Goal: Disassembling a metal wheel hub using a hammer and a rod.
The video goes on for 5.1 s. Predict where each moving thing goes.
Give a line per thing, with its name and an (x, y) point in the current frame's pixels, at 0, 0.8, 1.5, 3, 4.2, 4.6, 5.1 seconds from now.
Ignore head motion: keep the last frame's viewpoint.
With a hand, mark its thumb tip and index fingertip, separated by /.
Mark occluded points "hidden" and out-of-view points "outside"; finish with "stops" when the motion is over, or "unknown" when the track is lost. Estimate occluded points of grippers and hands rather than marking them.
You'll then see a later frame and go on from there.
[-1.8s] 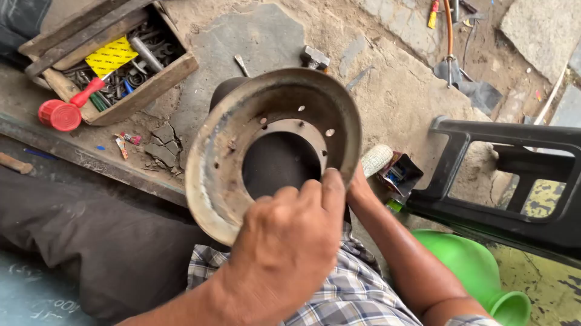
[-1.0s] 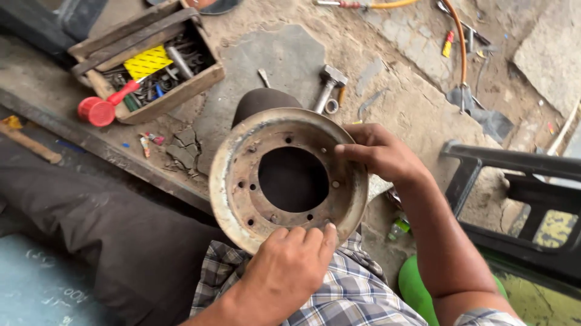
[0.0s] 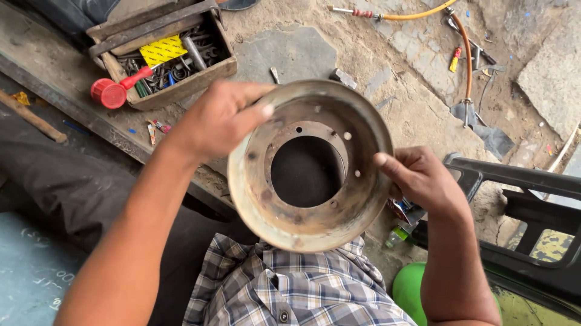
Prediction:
metal wheel hub half with bolt holes: (310, 166) (308, 174) (305, 172) (301, 174) (294, 172) stops
left hand: (270, 106)/(289, 95) (302, 106)/(310, 100) (289, 106)/(297, 100) (229, 181)/(224, 162) (227, 152)/(223, 124) (221, 133)/(234, 120) (215, 138)/(236, 133)
right hand: (380, 159)/(377, 179) (370, 196)/(373, 220) (368, 184)/(371, 211) (299, 217)/(298, 194) (383, 115)/(353, 101) (349, 120)/(325, 126) (344, 127)/(328, 131)

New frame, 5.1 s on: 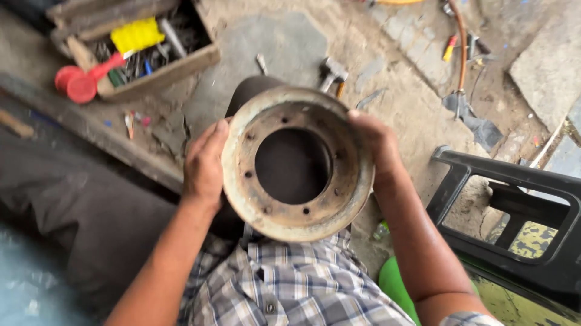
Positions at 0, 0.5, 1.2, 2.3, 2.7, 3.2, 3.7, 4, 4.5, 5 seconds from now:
metal wheel hub half with bolt holes: (298, 164) (299, 159) (294, 162) (262, 118) (269, 128) (279, 132) (297, 169) (320, 185) (308, 195) (291, 168)
metal wheel hub half with studs: hidden hidden hidden (280, 174) (284, 190) hidden hidden hidden hidden hidden
left hand: (217, 125)/(239, 120) (201, 138)/(228, 132) (206, 151)/(222, 130) (183, 122)/(218, 109) (197, 138)/(220, 121) (229, 139)/(234, 122) (239, 177)/(260, 136) (264, 173)/(287, 131) (267, 125)/(276, 128) (224, 106)/(256, 119)
right hand: (352, 119)/(333, 122) (378, 117)/(348, 115) (378, 131)/(357, 119) (353, 93)/(325, 104) (379, 98)/(334, 112) (377, 75)/(341, 76) (373, 101)/(339, 109) (334, 90)/(327, 102) (288, 119)/(294, 117) (368, 141)/(337, 141)

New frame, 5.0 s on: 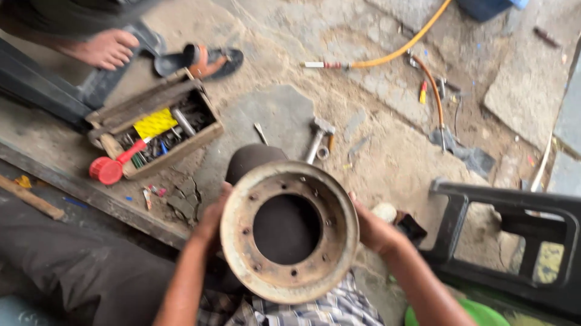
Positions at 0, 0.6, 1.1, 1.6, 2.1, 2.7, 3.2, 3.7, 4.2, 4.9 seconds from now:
metal wheel hub half with bolt holes: (290, 231) (294, 91) (230, 136) (225, 179) (221, 196) (214, 201) (224, 197) (222, 203) (219, 203) (207, 192)
left hand: (227, 185)/(255, 192) (230, 43)/(249, 34) (158, 135)/(174, 124) (161, 179)/(181, 170) (172, 203)/(166, 203) (171, 215)/(176, 213) (183, 204)/(180, 212) (191, 213)/(187, 218) (195, 213)/(178, 207) (192, 203)/(203, 187)
right hand: (351, 197)/(328, 201) (366, 62)/(334, 43) (268, 88)/(254, 91) (245, 127)/(236, 144) (245, 152)/(260, 153) (245, 181)/(256, 184) (247, 173)/(260, 169) (245, 182)/(257, 181) (242, 162)/(255, 161) (314, 166)/(315, 165)

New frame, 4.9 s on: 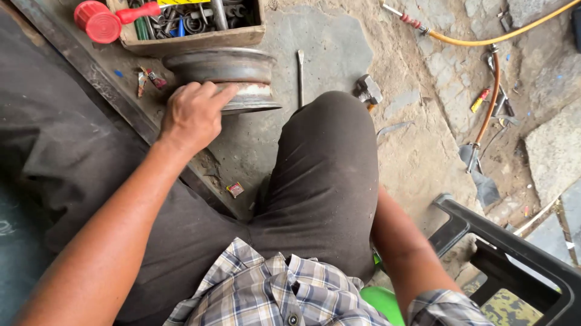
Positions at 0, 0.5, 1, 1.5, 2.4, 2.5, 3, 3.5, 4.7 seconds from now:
metal wheel hub half with bolt holes: (236, 98) (258, 88) (252, 92) (248, 100) (246, 110) (245, 113) (245, 114) (250, 112) (251, 107)
metal wheel hub half with studs: (221, 66) (254, 56) (247, 60) (243, 67) (241, 79) (239, 81) (241, 82) (245, 80) (246, 71)
long flat-tipped rod with dark handle: (300, 80) (300, 80) (310, 79) (453, 153) (314, 104) (313, 128) (213, 197) (139, 261) (287, 127)
left hand: (214, 103)/(234, 89) (234, 66)/(220, 32) (230, 74)/(216, 38) (228, 47)/(232, 50) (218, 56)/(228, 57) (217, 58)/(228, 59) (220, 59)/(228, 62) (232, 58)/(236, 61) (228, 52)/(228, 51)
right hand: (347, 119)/(348, 117) (359, 147)/(360, 140) (366, 164)/(370, 154) (536, 100)/(503, 116) (409, 94)/(426, 120) (424, 216)/(451, 207) (248, 294)/(267, 252) (276, 248)/(288, 244) (317, 87)/(319, 116)

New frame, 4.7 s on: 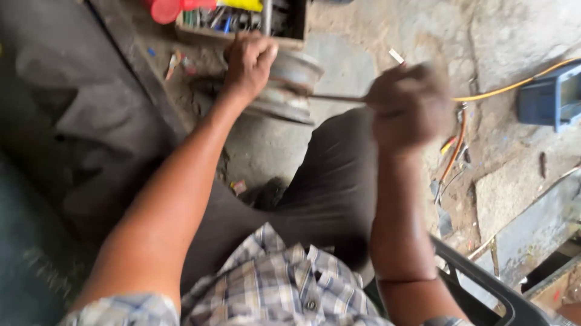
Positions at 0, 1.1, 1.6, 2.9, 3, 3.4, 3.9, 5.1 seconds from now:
metal wheel hub half with bolt holes: (275, 101) (235, 93) (235, 92) (243, 95) (248, 105) (284, 121) (274, 83) (296, 89)
metal wheel hub half with studs: (281, 69) (245, 56) (245, 55) (252, 57) (256, 65) (278, 63) (256, 38) (264, 70)
long flat-tipped rod with dark handle: (354, 99) (334, 104) (329, 99) (366, 102) (359, 102) (395, 103) (379, 104) (335, 87)
left hand: (273, 47)/(270, 48) (253, 43)/(243, 28) (252, 41)/(244, 29) (249, 93)/(270, 31) (254, 95)/(272, 40) (291, 102)/(288, 56) (256, 73)/(237, 1) (269, 75)/(258, 56)
right hand: (394, 69)/(382, 96) (370, 84)/(375, 104) (400, 72)/(382, 86) (421, 69)/(417, 83) (424, 70)/(421, 83) (452, 74)/(444, 83) (427, 56)/(416, 73) (281, 77)/(278, 83)

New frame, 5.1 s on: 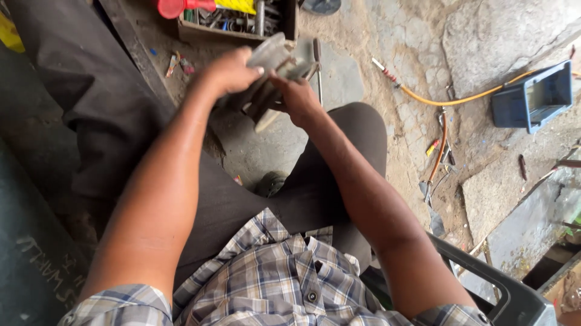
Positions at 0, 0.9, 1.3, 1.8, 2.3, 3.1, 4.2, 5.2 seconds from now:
metal wheel hub half with bolt holes: (289, 83) (311, 88) (306, 93) (312, 90) (312, 84) (268, 110) (263, 113) (262, 112)
metal wheel hub half with studs: (257, 68) (244, 89) (242, 89) (237, 88) (251, 107) (270, 114) stops
left hand: (262, 71)/(251, 53) (234, 48)/(233, 62) (230, 47)/(231, 60) (223, 50)/(219, 63) (233, 75)/(230, 78) (236, 102)/(227, 98) (266, 141)/(266, 146) (269, 144)/(269, 150)
right hand: (274, 71)/(271, 79) (361, 52)/(337, 66) (346, 55)/(326, 68) (362, 49)/(337, 62) (376, 49)/(335, 51) (318, 64)/(326, 74) (318, 66)/(320, 74) (314, 65)/(317, 73)

